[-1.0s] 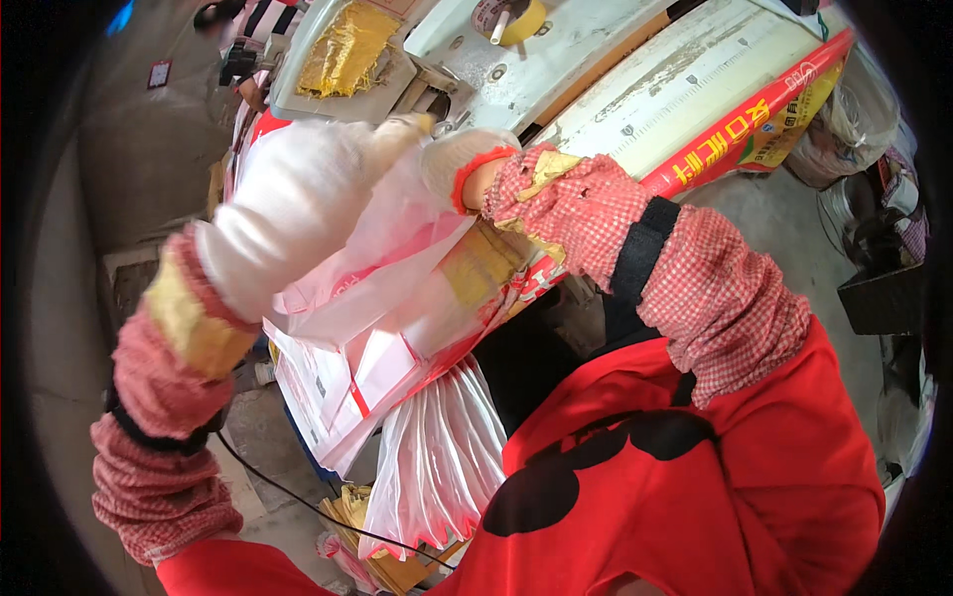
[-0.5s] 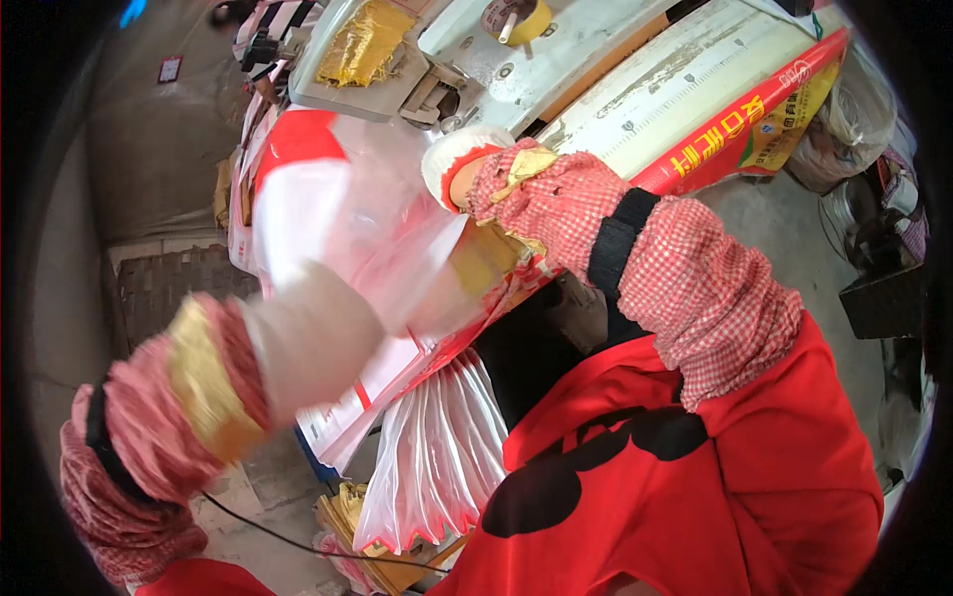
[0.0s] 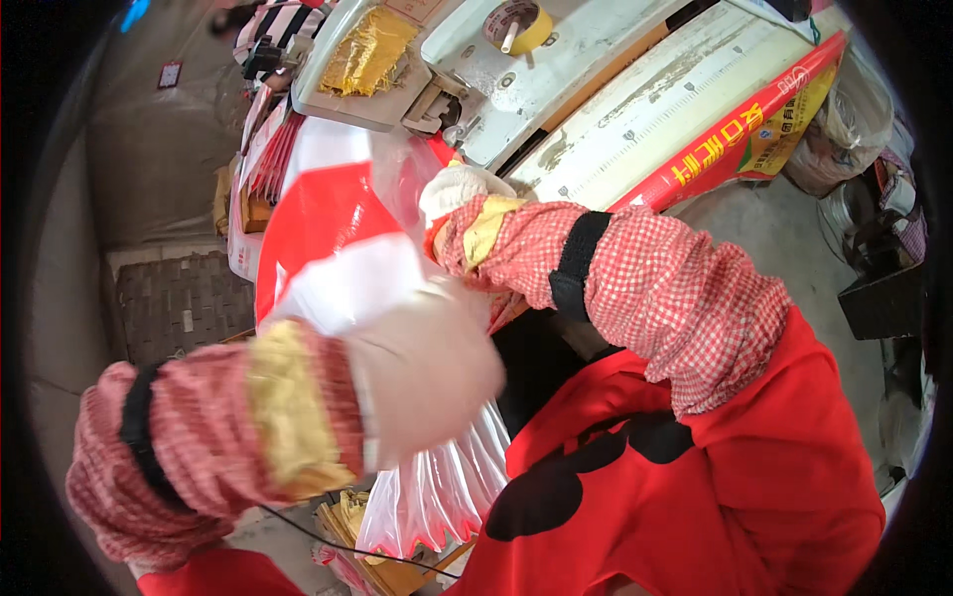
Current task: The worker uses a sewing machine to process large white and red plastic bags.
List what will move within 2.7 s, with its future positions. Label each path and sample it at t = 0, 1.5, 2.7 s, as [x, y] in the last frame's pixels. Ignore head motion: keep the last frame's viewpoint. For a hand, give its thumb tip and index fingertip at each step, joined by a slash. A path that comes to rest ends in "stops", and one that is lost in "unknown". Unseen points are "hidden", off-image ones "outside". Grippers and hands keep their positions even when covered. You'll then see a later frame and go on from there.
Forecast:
large white and red plastic bag: [340, 238] [304, 225] [269, 272]
left hand: [436, 373]/[431, 371] [446, 207]/[442, 203] [244, 336]/[230, 315]
right hand: [467, 156]/[462, 179] [435, 173]/[426, 171] [426, 196]/[405, 183]

